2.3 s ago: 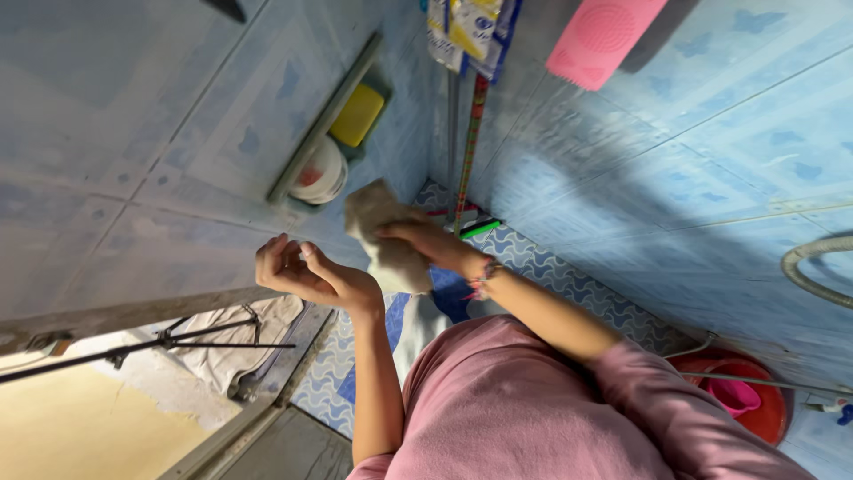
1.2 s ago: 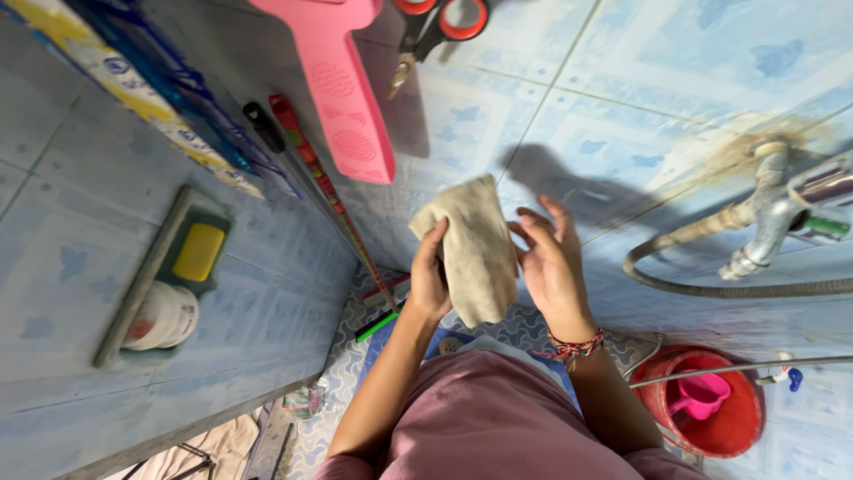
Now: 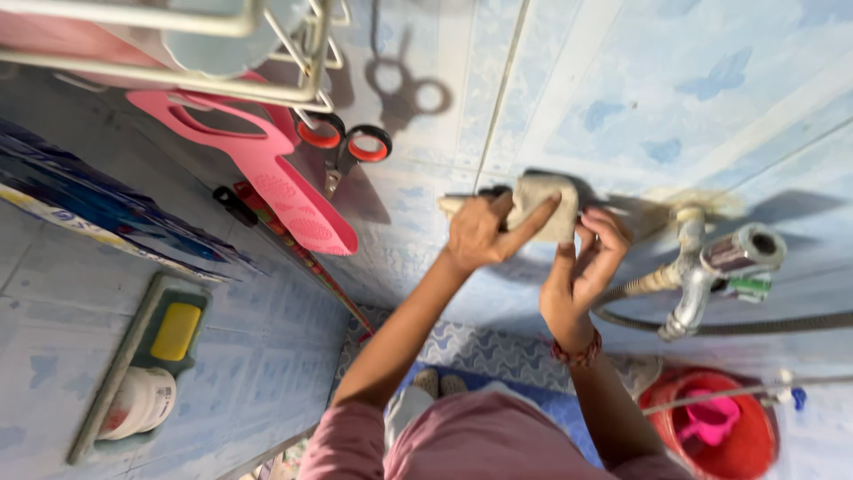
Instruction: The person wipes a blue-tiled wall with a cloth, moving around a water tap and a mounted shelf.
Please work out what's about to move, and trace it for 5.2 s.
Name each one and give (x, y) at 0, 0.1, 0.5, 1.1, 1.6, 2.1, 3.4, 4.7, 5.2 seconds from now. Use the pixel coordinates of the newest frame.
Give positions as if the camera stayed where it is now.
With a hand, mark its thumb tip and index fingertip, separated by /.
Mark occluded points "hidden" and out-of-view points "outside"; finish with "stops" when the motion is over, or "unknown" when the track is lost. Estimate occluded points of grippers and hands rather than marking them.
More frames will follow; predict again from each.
beige cleaning cloth: (540, 207) (538, 194) (532, 133) (509, 192) (646, 122) (702, 41) (657, 133) outside (509, 103)
left hand: (520, 202)/(555, 194) (521, 193)/(552, 183) (528, 139)/(538, 110) (510, 197)/(522, 175) (616, 130)/(651, 90) (698, 59)/outside (648, 156)/(693, 110) outside (535, 117)/(513, 75)
right hand: (568, 235)/(589, 216) (563, 233)/(582, 214) (559, 224)/(571, 207) (576, 229)/(586, 209) (655, 249)/(673, 219) (674, 230)/(691, 203) (670, 223)/(676, 204) (536, 240)/(616, 158) (525, 234)/(578, 160)

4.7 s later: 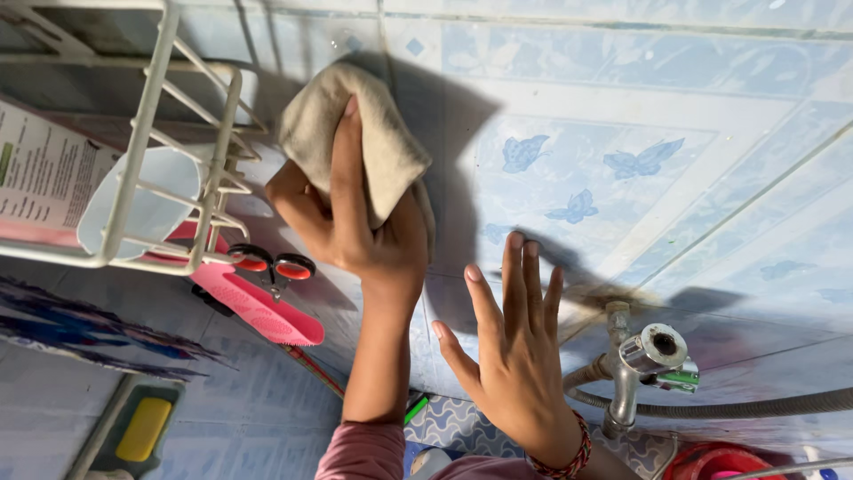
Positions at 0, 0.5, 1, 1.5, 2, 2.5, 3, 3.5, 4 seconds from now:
beige cleaning cloth: (353, 140) (390, 216) (402, 150) (477, 194) (541, 200) (560, 227) (583, 208) (598, 252) (683, 205)
left hand: (386, 138)/(342, 108) (420, 222)/(385, 196) (424, 164)/(379, 125) (502, 211)/(482, 165) (553, 224)/(548, 184) (558, 224)/(574, 204) (590, 230)/(598, 193) (587, 258)/(613, 239) (667, 216)/(710, 188)
right hand: (438, 328)/(479, 262) (441, 316)/(474, 251) (444, 319)/(479, 259) (517, 323)/(547, 294) (540, 328)/(567, 304) (543, 328)/(579, 310) (546, 330)/(585, 311) (539, 360)/(581, 359) (545, 345)/(581, 326)

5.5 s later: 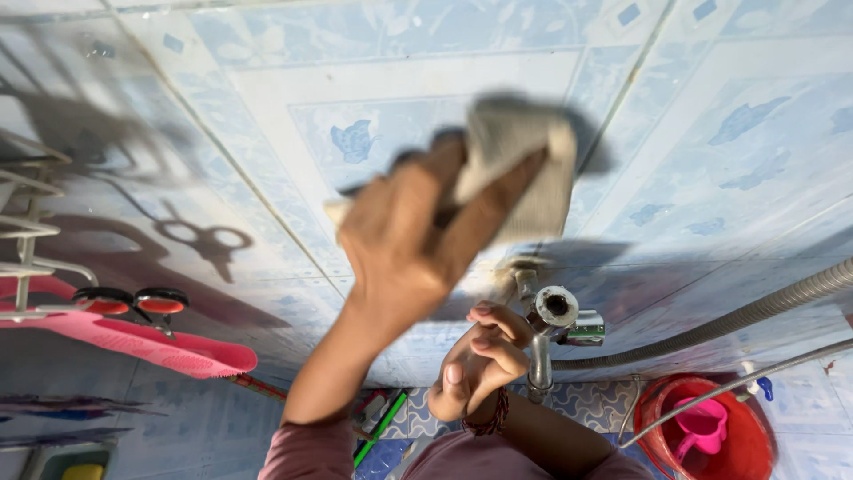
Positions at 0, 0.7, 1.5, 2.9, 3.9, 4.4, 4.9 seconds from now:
beige cleaning cloth: (516, 171) (494, 205) (378, 239) (269, 161) (514, 221) (500, 287) (492, 269)
left hand: (513, 171)/(524, 147) (484, 207)/(497, 184) (386, 255)/(365, 211) (293, 181)/(242, 134) (508, 234)/(505, 207) (504, 294)/(504, 274) (495, 262)/(494, 253)
right hand: (457, 362)/(483, 339) (446, 366)/(467, 338) (420, 360)/(442, 332) (457, 341)/(482, 321) (503, 372)/(523, 347) stops

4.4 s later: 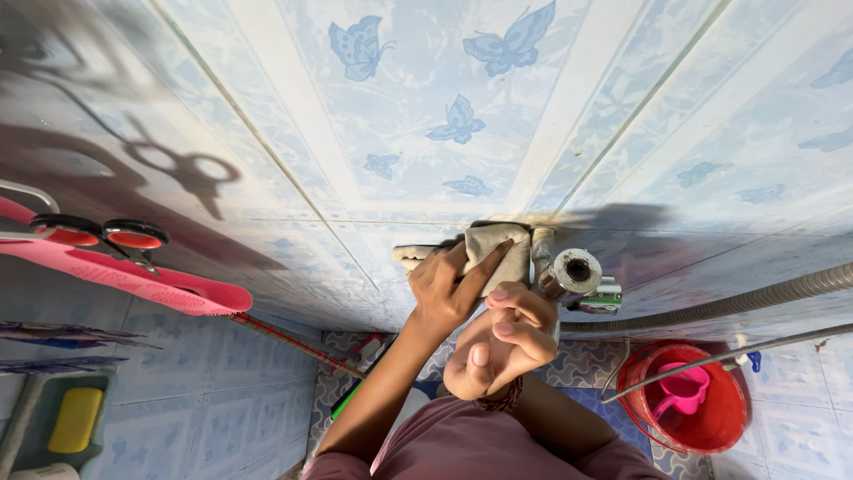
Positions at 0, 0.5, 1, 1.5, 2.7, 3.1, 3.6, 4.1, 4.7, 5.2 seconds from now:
beige cleaning cloth: (496, 256) (490, 235) (459, 215) (439, 234) (315, 154) (330, 191) (339, 246) (221, 179) (283, 225) (200, 172)
left hand: (499, 264)/(502, 242) (493, 229)/(493, 218) (489, 228)/(459, 195) (438, 233)/(440, 215) (372, 155)/(303, 136) (369, 192)/(320, 174) (362, 238)/(335, 227) (264, 168)/(199, 153) (311, 232)/(270, 217) (249, 195)/(166, 156)
right hand: (485, 347)/(505, 323) (485, 347)/(508, 321) (476, 342)/(497, 314) (469, 321)/(491, 299) (456, 309)/(474, 285) (442, 299)/(461, 277) (395, 290)/(411, 266) (380, 275)/(398, 250) (361, 256)/(385, 235) (365, 254)/(390, 242)

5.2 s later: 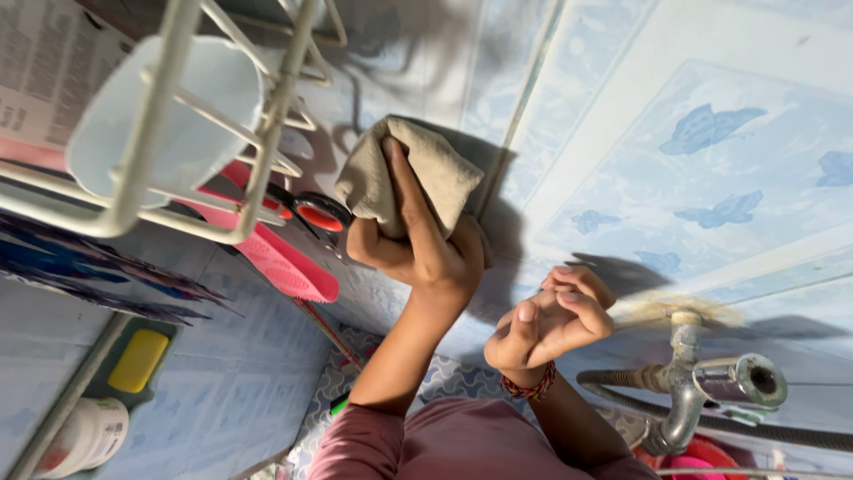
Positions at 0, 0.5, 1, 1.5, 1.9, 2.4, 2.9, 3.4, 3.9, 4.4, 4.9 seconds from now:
beige cleaning cloth: (408, 176) (399, 199) (396, 222) (339, 184) (381, 209) (404, 241) (360, 220) (437, 271) (367, 258) (339, 256) (355, 270)
left hand: (437, 209)/(393, 154) (422, 209)/(376, 182) (413, 243)/(378, 203) (360, 210)/(320, 184) (389, 231)/(350, 205) (415, 247)/(388, 225) (339, 227)/(315, 200) (440, 274)/(405, 253) (383, 262)/(350, 247) (324, 245)/(308, 237) (353, 273)/(319, 260)
right hand: (533, 301)/(567, 296) (533, 301)/(569, 291) (528, 309)/(568, 303) (549, 324)/(591, 323) (528, 325)/(566, 322) (511, 325)/(548, 318) (540, 337)/(575, 333) (510, 331)/(546, 326) (511, 308)/(544, 297) (481, 306)/(516, 281) (473, 287)/(508, 264)

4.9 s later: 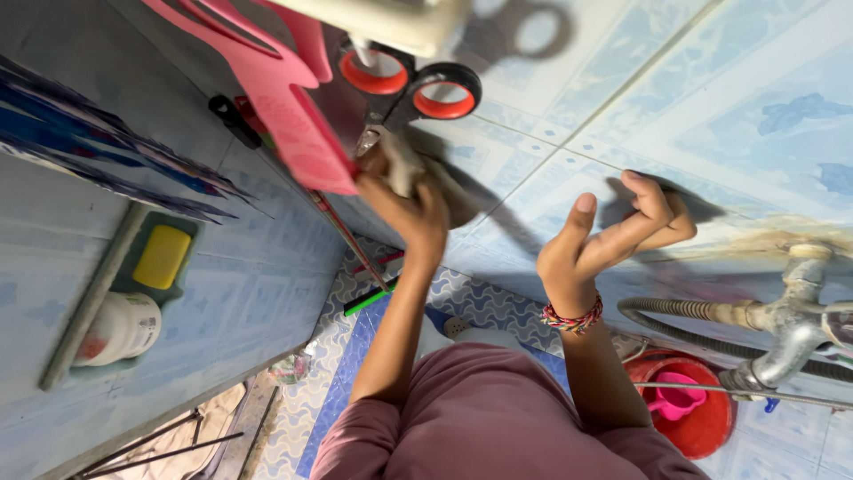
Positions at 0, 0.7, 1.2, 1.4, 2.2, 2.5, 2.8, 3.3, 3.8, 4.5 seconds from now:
beige cleaning cloth: (416, 171) (447, 187) (417, 171) (452, 191) (416, 172) (409, 171) (395, 171) (470, 201) (441, 192) (432, 191)
left hand: (412, 175)/(377, 155) (449, 198)/(423, 182) (424, 177)/(397, 166) (457, 200)/(426, 182) (409, 168)/(390, 163) (395, 165)/(383, 161) (385, 168)/(371, 166) (492, 207)/(456, 203) (440, 186)/(417, 184) (410, 183)/(395, 181)
right hand: (590, 196)/(629, 174) (588, 190)/(621, 179) (580, 187)/(616, 168) (577, 178)/(613, 166) (583, 194)/(615, 176) (584, 198)/(615, 178) (578, 201)/(610, 178) (574, 203)/(607, 181) (584, 205)/(614, 185) (575, 201)/(607, 176)

